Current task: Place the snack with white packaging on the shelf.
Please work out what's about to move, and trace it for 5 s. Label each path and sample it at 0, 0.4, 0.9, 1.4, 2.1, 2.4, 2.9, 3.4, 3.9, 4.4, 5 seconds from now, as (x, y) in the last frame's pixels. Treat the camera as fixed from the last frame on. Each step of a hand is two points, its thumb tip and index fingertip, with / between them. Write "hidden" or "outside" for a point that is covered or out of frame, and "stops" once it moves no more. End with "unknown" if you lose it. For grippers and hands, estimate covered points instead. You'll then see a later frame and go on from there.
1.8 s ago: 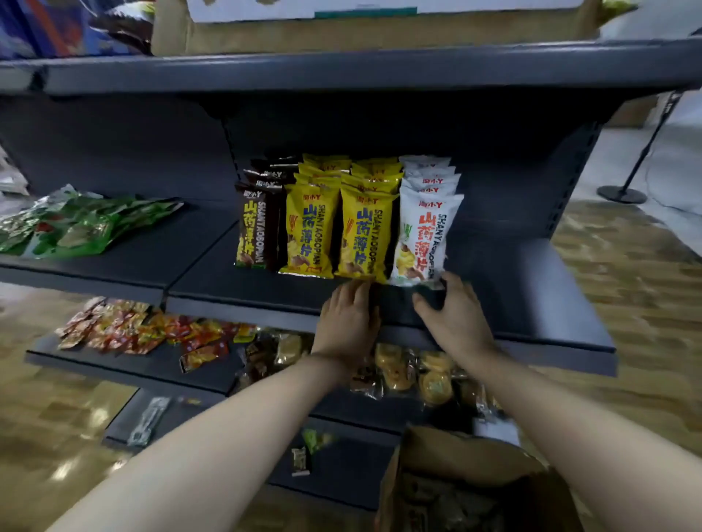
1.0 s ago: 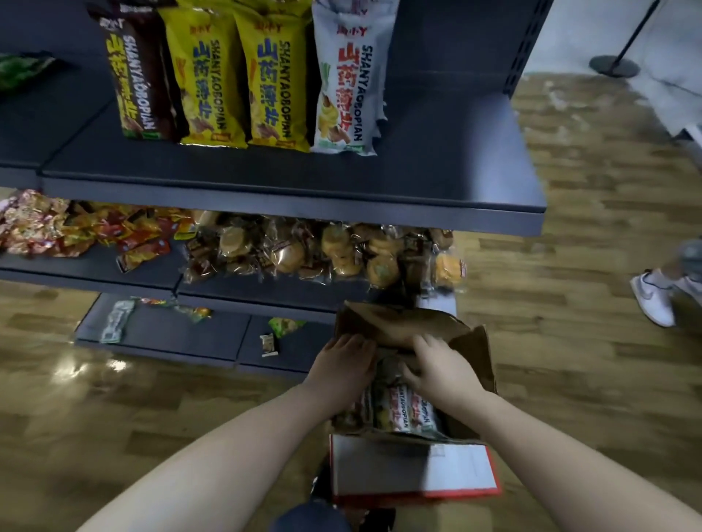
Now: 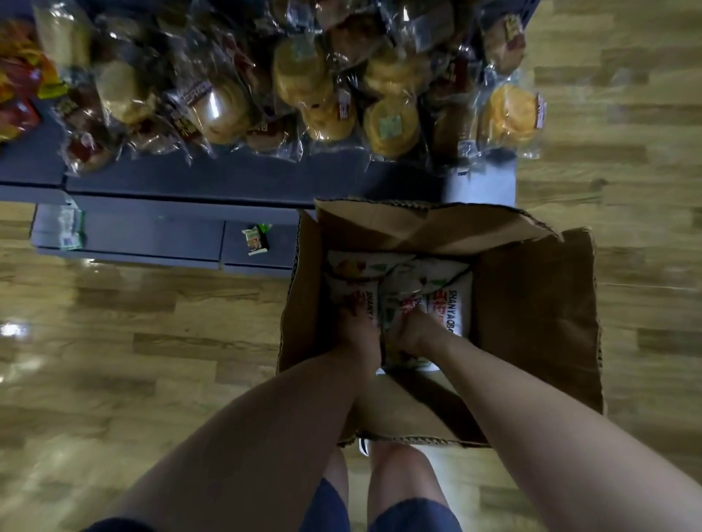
white snack bag: (358, 305) (360, 304) (360, 306) (378, 307) (340, 270) (247, 139) hidden hidden hidden hidden hidden
white snack bag: (408, 320) (411, 313) (411, 317) (445, 316) (495, 351) hidden hidden hidden hidden hidden hidden
left hand: (368, 323)/(353, 299) (381, 342)/(350, 289) (371, 317)/(332, 288) (392, 324)/(361, 285) (370, 306)/(302, 193) (338, 242)/outside unknown
right hand: (387, 335)/(405, 328) (378, 329)/(426, 297) (393, 345)/(412, 325) (436, 321)/(448, 316) (462, 335)/(477, 297) (570, 342)/(505, 335) unknown

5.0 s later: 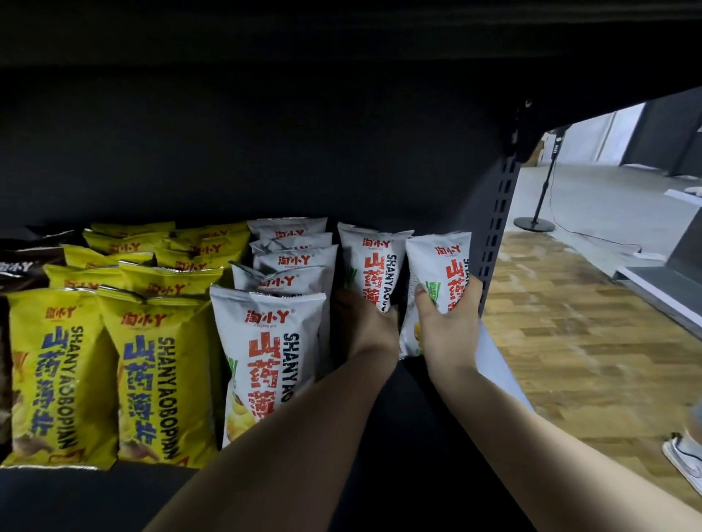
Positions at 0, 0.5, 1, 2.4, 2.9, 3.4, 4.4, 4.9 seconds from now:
white snack bag: (373, 276) (375, 281) (372, 230) (372, 230) (372, 230) (372, 230) hidden hidden
white snack bag: (435, 287) (439, 290) (406, 292) (378, 283) (377, 282) (375, 280) (374, 324) (374, 324)
left hand: (397, 300)/(340, 290) (396, 293)/(345, 300) (431, 343)/(384, 295) (398, 308)/(358, 285) (386, 298)/(357, 293) (394, 323)/(343, 295) outside outside
right hand: (420, 287)/(446, 272) (421, 288)/(446, 282) (386, 304)/(402, 297) (381, 264)/(380, 276) (368, 284)/(376, 289) (393, 305)/(386, 311) outside outside

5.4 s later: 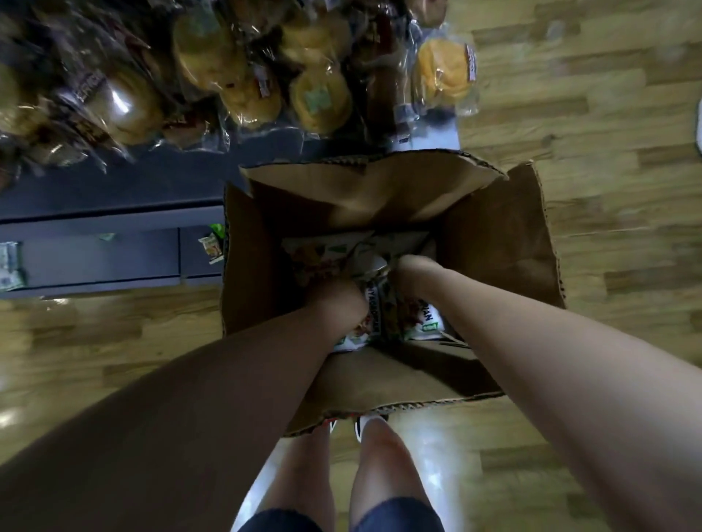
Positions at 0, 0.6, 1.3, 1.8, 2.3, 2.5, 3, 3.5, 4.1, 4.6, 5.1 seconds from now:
white snack bag: (349, 324) (332, 297) (330, 295) (342, 304) (279, 298) (267, 305) hidden hidden hidden hidden hidden
white snack bag: (420, 309) (415, 297) (412, 297) (417, 298) (408, 308) (437, 317) hidden hidden hidden hidden hidden
left hand: (351, 299)/(344, 297) (344, 302)/(332, 304) (335, 303)/(313, 294) (351, 297)/(343, 295) (349, 284)/(307, 224) (332, 285)/(262, 238) (297, 288)/(143, 217) unknown
right hand: (395, 279)/(399, 276) (392, 275)/(435, 244) (399, 273)/(429, 244) (396, 285)/(444, 258) (388, 266)/(414, 286) (407, 280)/(425, 288) (415, 307)/(423, 268) unknown

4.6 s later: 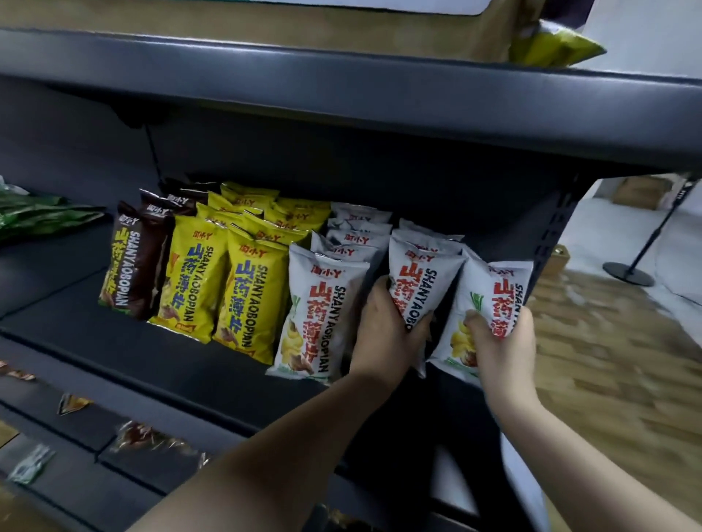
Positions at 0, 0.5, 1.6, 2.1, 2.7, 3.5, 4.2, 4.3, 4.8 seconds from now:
white snack bag: (417, 294) (418, 294) (429, 293) (418, 256) stops
white snack bag: (485, 318) (489, 316) (496, 328) (441, 319) (421, 308) (417, 309) (404, 317) stops
left hand: (432, 307)/(389, 272) (440, 321)/(382, 280) (462, 314)/(438, 265) (422, 363)/(401, 298) (430, 355)/(375, 297) (428, 375)/(372, 305) (350, 339)/(303, 294) (352, 336)/(304, 293) (358, 326)/(300, 299)
right hand: (474, 308)/(488, 305) (477, 310)/(491, 305) (478, 322)/(494, 315) (412, 315)/(422, 295) (394, 295)/(424, 292) (395, 294)/(402, 254) (380, 334)/(410, 302) (369, 327)/(406, 299) (374, 320)/(406, 302)

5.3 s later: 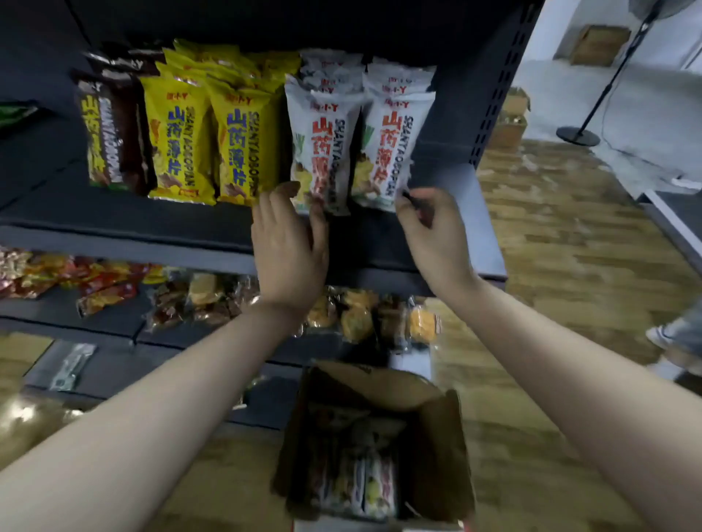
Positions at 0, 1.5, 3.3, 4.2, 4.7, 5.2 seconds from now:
white snack bag: (320, 478) (337, 489) (338, 461) (359, 381) (368, 246) (395, 142)
white snack bag: (380, 485) (384, 477) (393, 459) (436, 409) (439, 289) (475, 150)
left hand: (310, 203)/(294, 193) (339, 463)/(336, 462) (346, 448)/(334, 435) (376, 405)/(343, 329) (394, 267)/(347, 177) (409, 157)/(373, 93)
right hand: (397, 199)/(404, 201) (375, 481)/(387, 466) (383, 449)/(397, 444) (416, 402)/(425, 373) (408, 253)/(445, 222) (457, 135)/(481, 137)

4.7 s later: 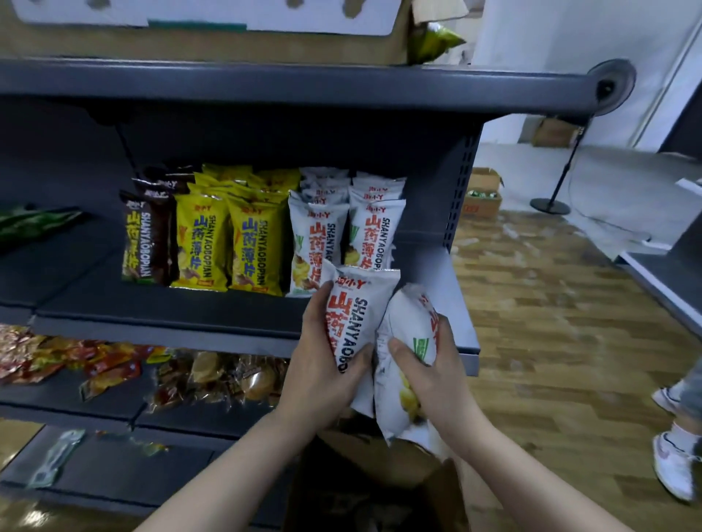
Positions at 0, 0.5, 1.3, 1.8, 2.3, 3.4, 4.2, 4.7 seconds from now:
white snack bag: (353, 329) (369, 245) (368, 256) (367, 252) (363, 260) stops
white snack bag: (409, 362) (432, 251) (428, 246) (436, 242) (447, 233) (426, 209) stops
left hand: (375, 345)/(336, 278) (387, 250)/(356, 205) (389, 262)/(390, 220) (409, 257)/(390, 221) (456, 261)/(437, 237) (411, 239)/(403, 230) (432, 265)/(428, 266) (412, 417)/(415, 416)
right hand: (387, 331)/(416, 305) (422, 234)/(441, 235) (422, 234)/(440, 233) (425, 234)/(441, 230) (436, 226)/(435, 227) (417, 241)/(418, 234) (441, 250)/(440, 250) (452, 381)/(441, 379)

